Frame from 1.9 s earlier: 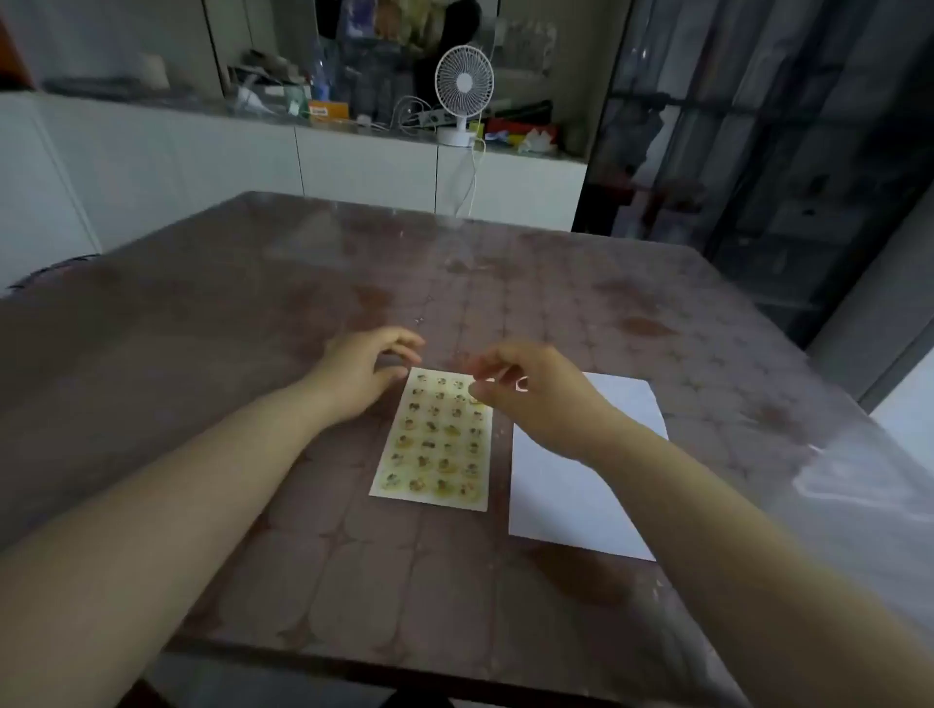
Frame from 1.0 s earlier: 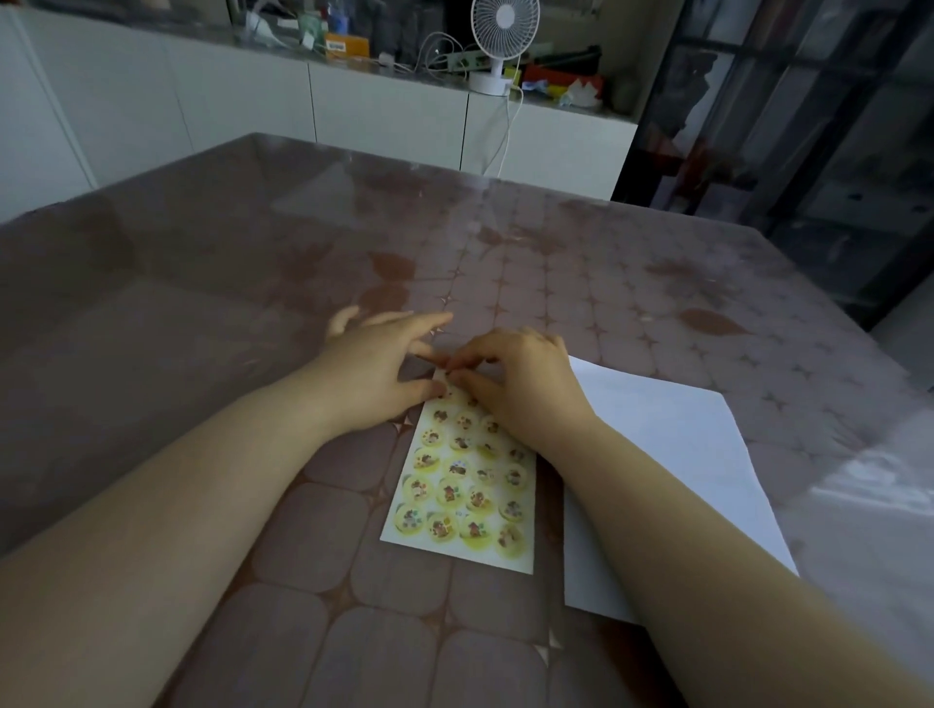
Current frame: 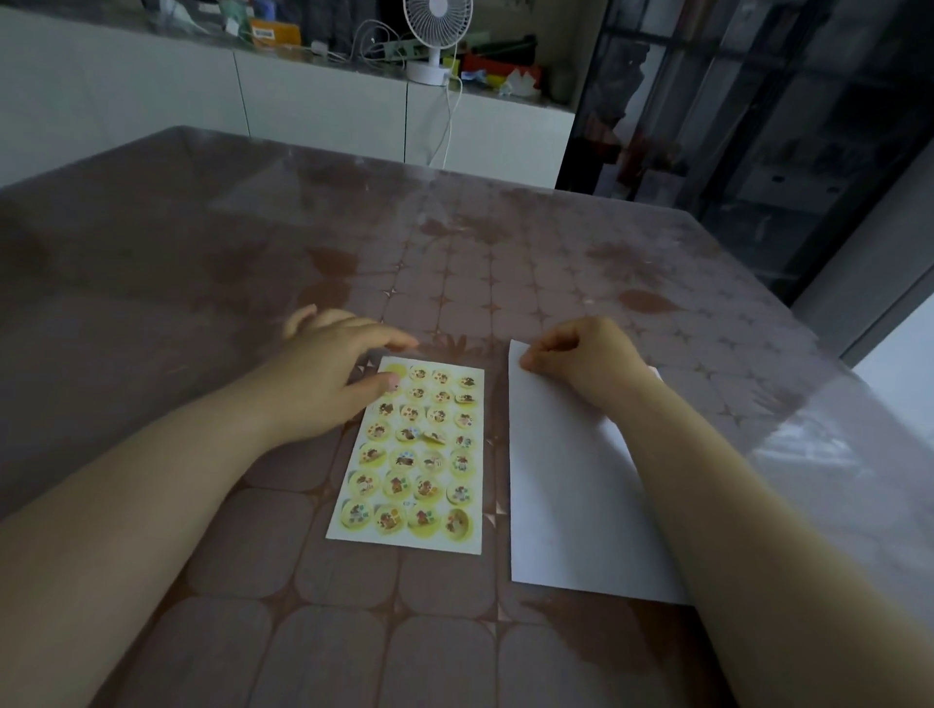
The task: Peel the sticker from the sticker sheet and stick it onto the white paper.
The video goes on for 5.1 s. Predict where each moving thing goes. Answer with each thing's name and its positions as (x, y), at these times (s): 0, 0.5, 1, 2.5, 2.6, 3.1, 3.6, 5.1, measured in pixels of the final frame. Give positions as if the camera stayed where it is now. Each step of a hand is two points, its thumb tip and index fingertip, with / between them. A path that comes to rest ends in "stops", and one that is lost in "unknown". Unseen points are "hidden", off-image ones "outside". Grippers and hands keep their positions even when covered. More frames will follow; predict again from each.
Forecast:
round yellow sticker: (419, 374) (419, 374) (421, 373) (549, 366) (550, 365) (550, 368) hidden (550, 370)
round yellow sticker: (442, 378) (442, 378) (442, 378) (442, 378) (442, 378) (442, 378) (442, 378) (590, 375)
left hand: (402, 372)/(428, 334) (406, 370)/(427, 329) (414, 372)/(428, 310) (419, 376)/(431, 350) (419, 373)/(431, 349) (409, 373)/(429, 349) (412, 376)/(430, 344) (437, 409)/(455, 359)
right hand: (522, 357)/(527, 353) (522, 340)/(534, 343) (414, 370)/(413, 350) (540, 359)/(546, 360) (542, 356)/(549, 359) (540, 363)/(553, 345) (531, 339)/(530, 347) (581, 372)/(589, 369)

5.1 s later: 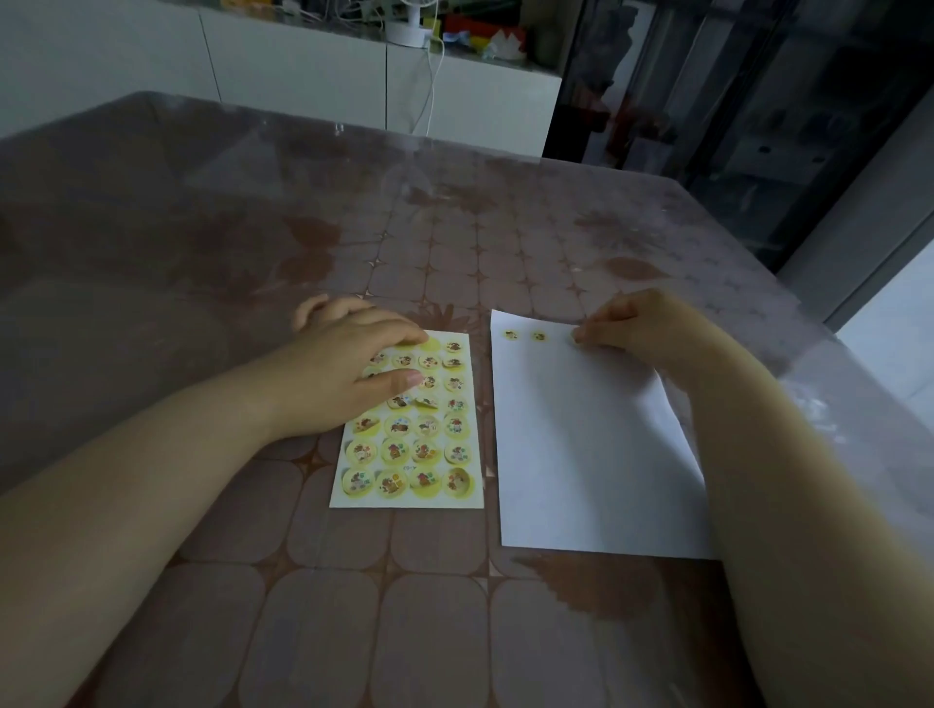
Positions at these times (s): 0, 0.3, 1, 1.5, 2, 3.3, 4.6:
round yellow sticker: (454, 347) (454, 347) (454, 347) (452, 343) (456, 324) (605, 343) (600, 345)
left hand: (424, 373)/(442, 326) (421, 376)/(441, 328) (425, 377)/(440, 328) (427, 375)/(446, 324) (422, 376)/(448, 340) (419, 377)/(443, 334) (354, 375)/(362, 283)
right hand: (569, 338)/(577, 335) (562, 335)/(572, 332) (555, 318)/(565, 321) (446, 336)/(443, 332) (466, 308)/(460, 317) (597, 341)/(600, 335) (355, 345)/(345, 340)

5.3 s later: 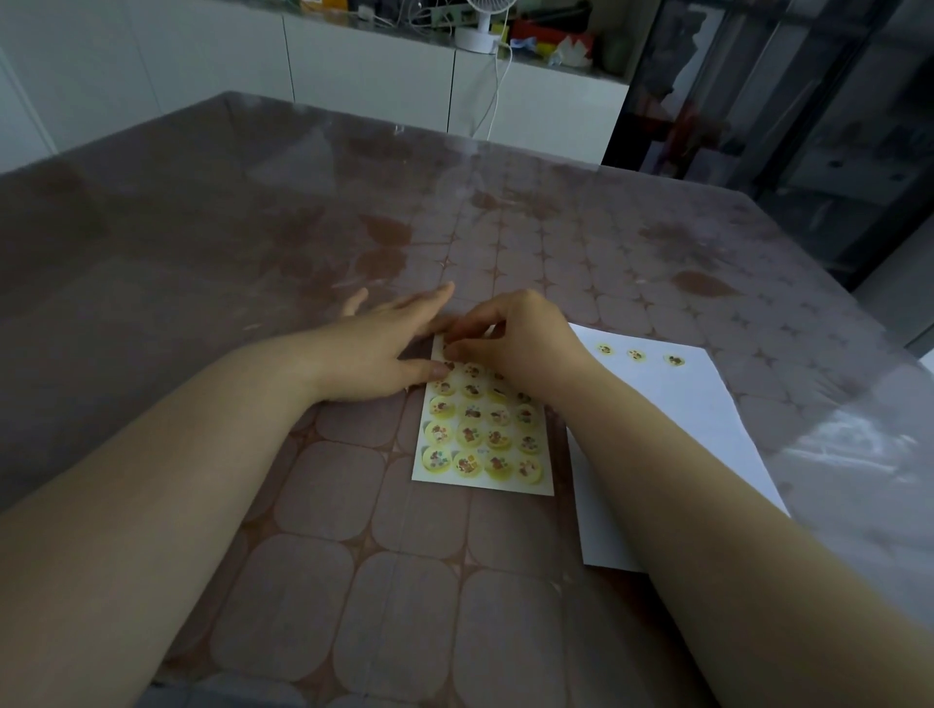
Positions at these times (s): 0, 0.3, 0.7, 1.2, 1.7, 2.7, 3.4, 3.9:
round yellow sticker: (450, 352) (451, 342) (458, 327) (564, 299) (587, 366) hidden hidden (581, 369)
round yellow sticker: hidden hidden hidden (481, 353) (481, 353) (481, 353) (486, 351) (614, 371)
left hand: (447, 368)/(456, 277) (447, 368)/(455, 280) (449, 368)/(457, 285) (457, 366)/(480, 313) stops
right hand: (447, 345)/(442, 338) (451, 328)/(440, 328) (460, 319)/(450, 322) (562, 306)/(558, 286) (580, 358)/(579, 360) (503, 340)/(498, 333) (484, 342)/(475, 344) (606, 366)/(609, 364)

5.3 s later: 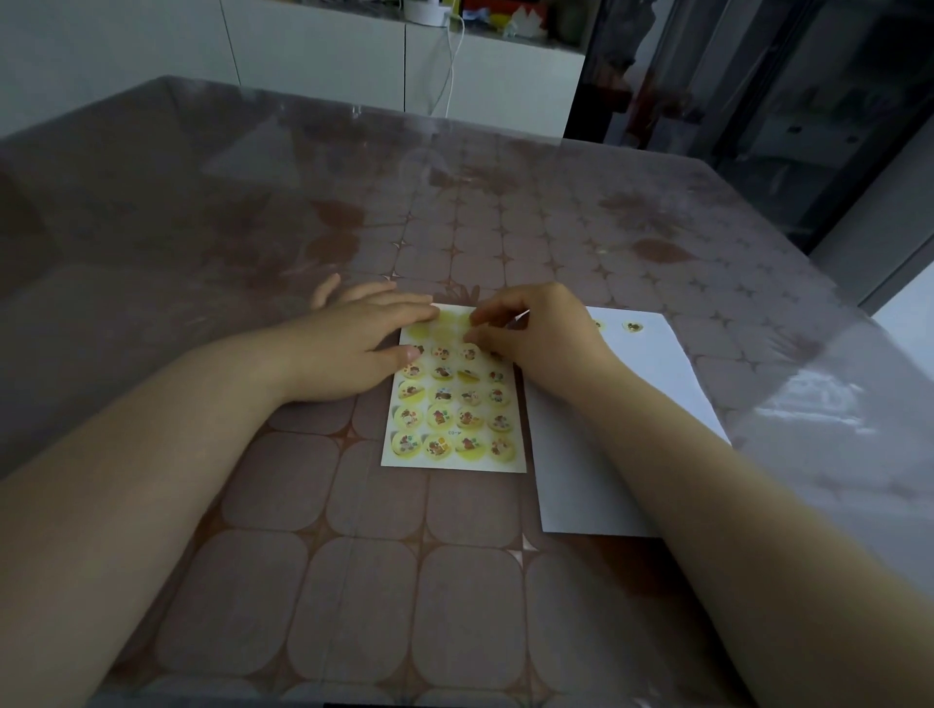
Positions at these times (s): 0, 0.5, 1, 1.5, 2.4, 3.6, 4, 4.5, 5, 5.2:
round yellow sticker: (470, 336) (470, 333) (529, 280) (618, 338) (602, 346) stops
round yellow sticker: (489, 335) (489, 335) (489, 335) (489, 335) (489, 335) (489, 335) (489, 335) (489, 332) (504, 329) (582, 310)
left hand: (420, 343)/(445, 299) (449, 365)/(452, 303) (446, 363)/(466, 317) stops
right hand: (469, 327)/(466, 316) (469, 321)/(462, 326) (538, 271)/(530, 282) (615, 340)/(612, 332) (592, 339)/(596, 338) (601, 340)/(614, 336) (580, 322)/(597, 323) (488, 321)/(481, 322) (509, 328)/(498, 322) (582, 318)/(575, 287)

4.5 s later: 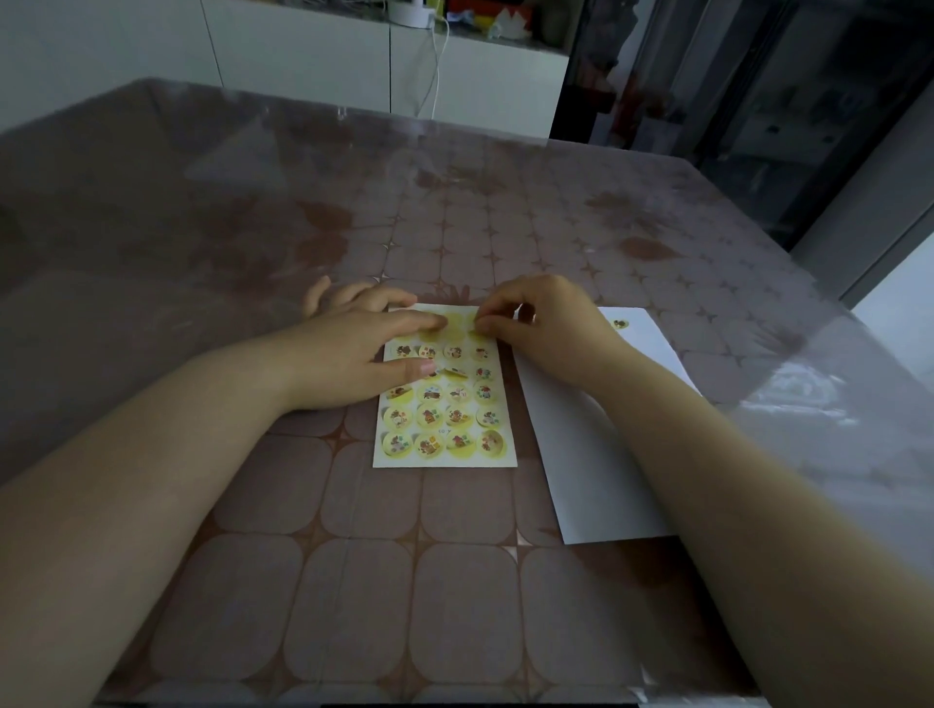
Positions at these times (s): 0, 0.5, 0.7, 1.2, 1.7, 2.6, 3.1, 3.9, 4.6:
yellow sticker sheet: (444, 380) (444, 380) (444, 380) (444, 380) (444, 380) (460, 383) stops
round yellow sticker: (480, 330) (495, 327) (570, 306) (640, 341) (628, 348) stops
round yellow sticker: (404, 350) (404, 350) (404, 350) (404, 350) (404, 350) (404, 350) (416, 357) (547, 368) (539, 366)
left hand: (434, 361)/(448, 314) (439, 360)/(452, 316) (437, 364)/(452, 314) (441, 365)/(452, 314) (430, 364)/(452, 314) (442, 365)/(452, 305) (435, 415)/(437, 303) (428, 399)/(445, 308) (429, 402)/(446, 310)
right hand: (478, 319)/(471, 321) (499, 326)/(489, 320) (571, 315)/(563, 284) (632, 347)/(627, 329) (615, 349)/(636, 324) (444, 335)/(435, 325) (417, 346)/(409, 344) (533, 368)/(539, 361) (523, 366)/(536, 340)

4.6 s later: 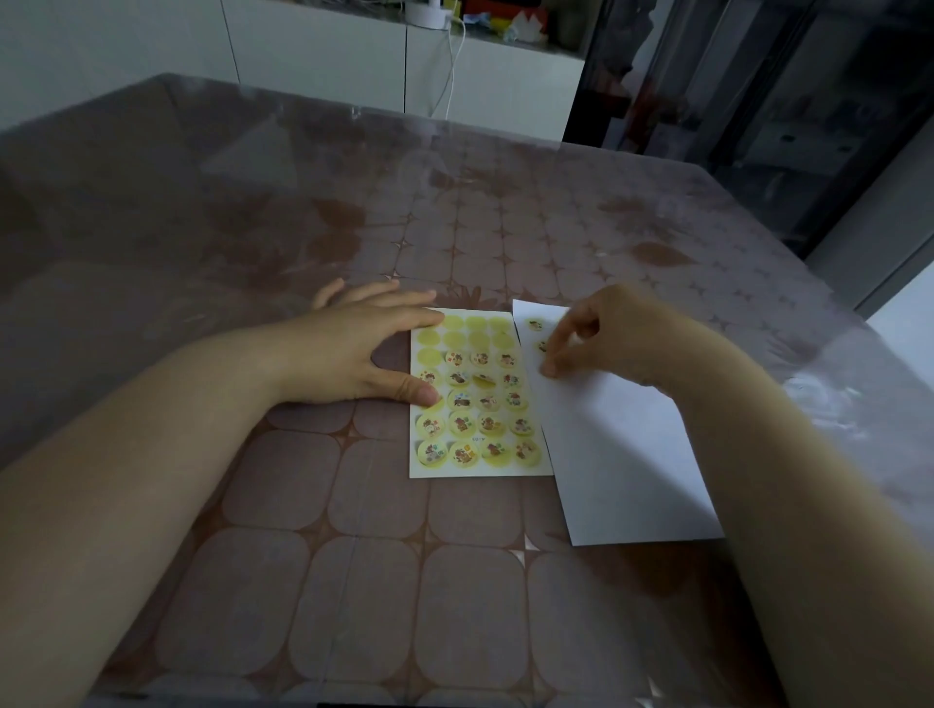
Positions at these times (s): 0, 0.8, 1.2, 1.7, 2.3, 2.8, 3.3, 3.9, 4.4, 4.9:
round yellow sticker: (454, 358) (454, 358) (455, 355) (455, 356) (575, 338) (591, 372) (586, 376) stops
round yellow sticker: (480, 358) (480, 358) (480, 358) (480, 358) (480, 358) (480, 358) (480, 358) (480, 358) (554, 334) (622, 380)
right hand: (533, 370)/(547, 344) (462, 338)/(455, 339) (448, 339)/(444, 341) (449, 343)/(443, 342) (557, 336)/(560, 333) (574, 362)/(577, 359) (570, 380)/(577, 352) (503, 339)/(506, 331) (541, 329)/(542, 327) (605, 379)/(612, 368)

